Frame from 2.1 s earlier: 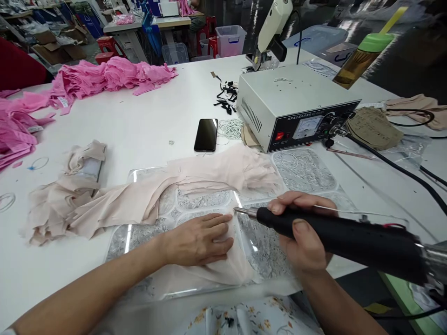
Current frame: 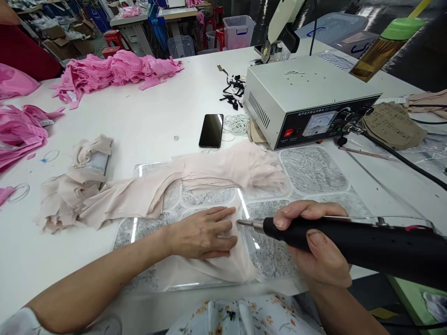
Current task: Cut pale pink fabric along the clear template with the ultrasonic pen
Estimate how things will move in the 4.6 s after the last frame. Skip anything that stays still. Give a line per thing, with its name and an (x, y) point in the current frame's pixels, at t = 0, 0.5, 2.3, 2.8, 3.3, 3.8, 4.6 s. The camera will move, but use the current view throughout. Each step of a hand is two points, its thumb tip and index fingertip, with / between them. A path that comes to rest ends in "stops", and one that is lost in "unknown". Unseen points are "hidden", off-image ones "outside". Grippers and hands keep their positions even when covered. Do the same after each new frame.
black ultrasonic cutting pen: (355, 242) (351, 244) (364, 282) (345, 246) (337, 239) (342, 245) (346, 252)
left hand: (230, 255)/(235, 242) (230, 255)/(235, 242) (230, 256)/(226, 243) stops
right hand: (305, 226)/(307, 220) (301, 230)/(302, 222) (318, 273)/(309, 256) (299, 234)/(300, 223) (293, 229)/(296, 220) (301, 234)/(300, 225) (305, 241)/(302, 232)

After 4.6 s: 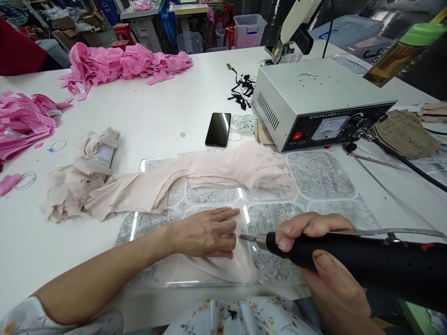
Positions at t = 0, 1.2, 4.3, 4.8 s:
black ultrasonic cutting pen: (365, 261) (387, 266) hidden hidden
left hand: (235, 255)/(229, 243) (224, 276)/(235, 250) (218, 178)/(220, 172) (225, 167)/(225, 167)
right hand: (318, 247)/(316, 237) (364, 255)/(362, 241) unknown

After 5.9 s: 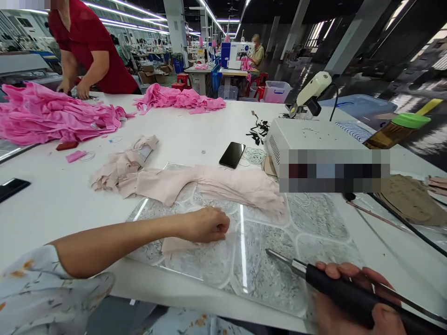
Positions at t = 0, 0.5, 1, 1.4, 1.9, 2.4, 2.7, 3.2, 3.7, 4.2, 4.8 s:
black ultrasonic cutting pen: (363, 304) (368, 308) (374, 299) (352, 281) (361, 285) (352, 287) (351, 282) (351, 283) (348, 282) (347, 279) (340, 272)
pale pink fabric piece: (192, 242) (196, 248) (199, 238) (199, 230) (209, 228) (210, 230) (210, 230) (208, 235) stops
left hand: (220, 235)/(220, 238) (226, 235)/(235, 232) (225, 245)/(230, 244) (239, 245)/(236, 240) (229, 244)/(234, 240) (208, 246)/(220, 243) (205, 248)/(214, 249) (227, 248)/(240, 247) stops
right hand: (379, 297)/(366, 277) (377, 305)/(367, 277) (353, 275)/(344, 258) (323, 257)/(321, 244) (335, 265)/(334, 248) (336, 270)/(329, 251) (332, 267)/(328, 249) (333, 269)/(329, 251) (333, 269)/(330, 253) (335, 267)/(328, 251) (324, 260)/(321, 252)

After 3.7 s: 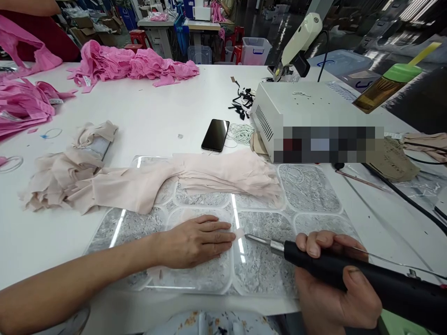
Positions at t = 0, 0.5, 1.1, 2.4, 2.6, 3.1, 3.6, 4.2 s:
black ultrasonic cutting pen: (367, 280) (367, 279) (359, 272) (351, 270) (351, 271) (344, 270) (346, 268) (346, 280)
right hand: (349, 266)/(341, 246) (351, 266)/(341, 246) (338, 258)/(333, 248) (326, 253)/(325, 245) (324, 255)/(322, 245) (311, 252)/(309, 242) (314, 252)/(312, 243) (319, 265)/(315, 256)

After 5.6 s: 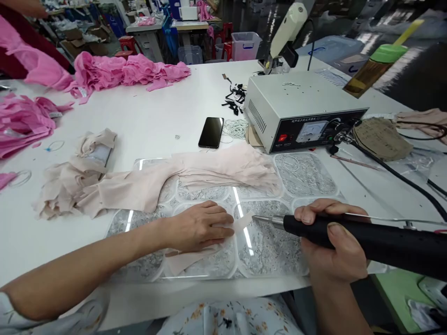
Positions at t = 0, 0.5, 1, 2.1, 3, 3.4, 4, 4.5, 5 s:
black ultrasonic cutting pen: (360, 239) (387, 240) (388, 237) (375, 236) (374, 235) (385, 236) (382, 234) (374, 238) (357, 246)
pale pink fabric piece: (203, 246) (203, 239) (201, 238) (200, 237) (200, 236) (200, 237) (199, 235) (199, 237) (199, 238)
left hand: (226, 241)/(233, 236) (224, 241)/(236, 233) (221, 241)/(230, 234) (221, 245)/(220, 233) (221, 244)/(230, 236) (222, 245)/(227, 234) (220, 244)/(224, 234) (218, 246)/(227, 236) (221, 246)/(228, 237)
right hand: (328, 224)/(331, 215) (333, 218)/(333, 212) (333, 216)/(332, 209) (330, 217)/(331, 208) (329, 218)/(331, 209) (330, 215)/(333, 207) (329, 213)/(332, 207) (335, 222)/(336, 211) (332, 235)/(329, 222)

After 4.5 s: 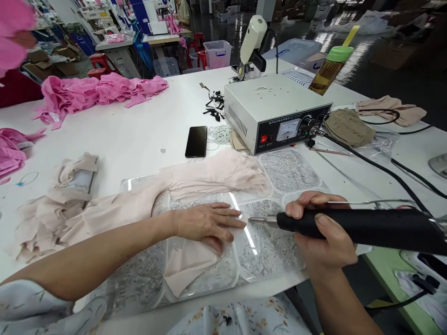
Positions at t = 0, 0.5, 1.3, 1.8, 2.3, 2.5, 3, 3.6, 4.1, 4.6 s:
black ultrasonic cutting pen: (353, 226) (340, 236) (335, 233) (330, 233) (325, 233) (324, 232) (324, 237) (314, 240) (301, 250) (301, 250)
right hand: (319, 216)/(318, 205) (318, 230)/(314, 217) (312, 230)/(308, 217) (309, 229)/(304, 217) (304, 230)/(301, 219) (303, 228)/(300, 219) (303, 233)/(299, 223) (295, 234)/(294, 225) (291, 245)/(288, 234) (287, 246)/(285, 236)

